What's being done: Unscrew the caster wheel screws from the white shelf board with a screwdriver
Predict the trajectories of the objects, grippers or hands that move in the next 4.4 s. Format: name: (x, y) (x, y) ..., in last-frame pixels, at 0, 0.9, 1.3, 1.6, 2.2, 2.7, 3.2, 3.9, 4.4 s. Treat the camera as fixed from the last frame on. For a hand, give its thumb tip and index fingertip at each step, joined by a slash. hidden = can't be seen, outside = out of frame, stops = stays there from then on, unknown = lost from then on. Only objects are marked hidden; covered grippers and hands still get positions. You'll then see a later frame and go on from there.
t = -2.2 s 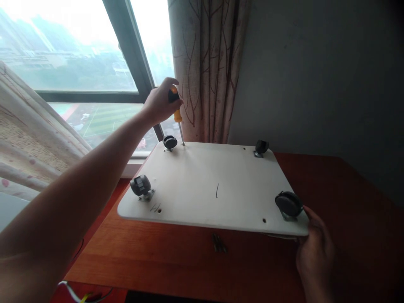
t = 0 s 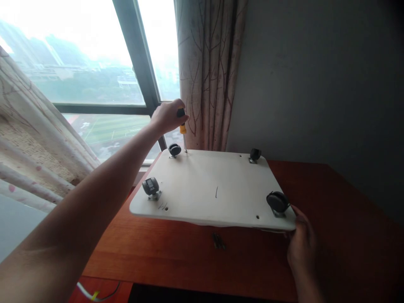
yellow and black screwdriver: (182, 126) (176, 184) (175, 193) (177, 192) (177, 196) (180, 208) (180, 209) (194, 218) (228, 246)
long metal screw: (186, 151) (186, 151) (185, 151) (185, 150) (210, 231) (221, 240) (217, 240) (193, 233) (193, 233)
left hand: (186, 118)/(185, 110) (175, 195)/(172, 185) (174, 208)/(172, 200) (176, 208)/(175, 200) (175, 215)/(172, 206) (173, 231)/(172, 224) (174, 232)/(171, 223) (187, 245)/(188, 238) (221, 289)/(230, 291)
right hand: (297, 215)/(290, 207) (207, 154)/(207, 152) (184, 153)/(185, 151) (185, 146)/(185, 147) (228, 240)/(225, 239) (235, 245)/(230, 243) (229, 251)/(224, 248) (225, 253)/(220, 243) (230, 255)/(220, 240)

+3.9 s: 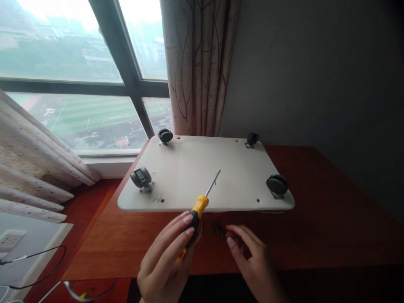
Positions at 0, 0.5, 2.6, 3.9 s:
yellow and black screwdriver: (198, 210) (237, 234) (320, 224) (288, 226)
left hand: (192, 239)/(195, 234) (232, 277)/(244, 279) (207, 263)/(224, 246) (154, 238)/(163, 224)
right hand: (230, 239)/(224, 230) (242, 245)/(226, 229) (309, 222)/(306, 221) (279, 205)/(280, 205)

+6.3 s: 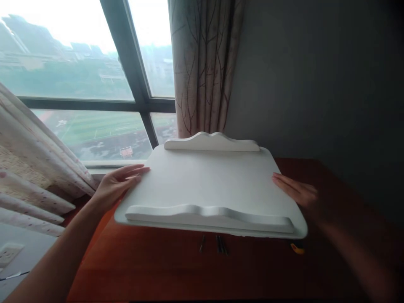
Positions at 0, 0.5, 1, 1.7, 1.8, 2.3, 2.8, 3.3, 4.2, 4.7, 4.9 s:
yellow and black screwdriver: (295, 245) (295, 245) (295, 245) (295, 245) (295, 245) (290, 225) (288, 229) stops
white shelf board with casters: (211, 181) (209, 178) (207, 175) (207, 173) stops
white scalloped rail: (208, 217) (208, 204) (207, 200) (210, 195) (210, 195) (210, 195) (210, 195) (211, 196) (210, 182) stops
left hand: (142, 177)/(143, 166) (152, 175)/(151, 168) (153, 173)/(152, 166) (156, 173)/(155, 163) (153, 174)/(152, 164) (151, 200)/(151, 192) (154, 200)/(153, 191) (157, 199)/(156, 190) (154, 187)/(153, 179) (162, 179)/(161, 171) (162, 179)/(162, 172)
right hand: (286, 189)/(270, 181) (274, 182)/(261, 173) (270, 180)/(256, 171) (271, 177)/(262, 166) (274, 180)/(268, 169) (283, 220)/(282, 210) (286, 210)/(284, 201) (269, 199)/(265, 193) (271, 185)/(266, 180) (262, 182)/(257, 177) (261, 182)/(256, 177)

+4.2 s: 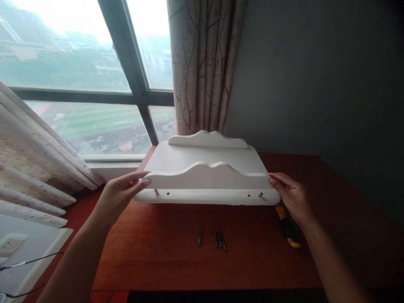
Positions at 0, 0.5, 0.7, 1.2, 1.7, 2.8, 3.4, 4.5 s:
white scalloped rail: (208, 141) (208, 141) (208, 141) (208, 141) (208, 141) (208, 140) (208, 139) (208, 151)
left hand: (151, 181)/(151, 173) (159, 173)/(159, 165) (160, 173)/(160, 166) (159, 174)/(160, 167) (159, 175)/(160, 168) (176, 140)/(173, 137) (176, 137)/(173, 134) (170, 153)/(171, 148)
right hand: (269, 179)/(265, 175) (261, 176)/(256, 172) (260, 177)/(255, 172) (259, 178)/(254, 172) (258, 177)/(252, 172) (243, 143)/(243, 140) (245, 140)/(245, 138) (248, 154)/(244, 152)

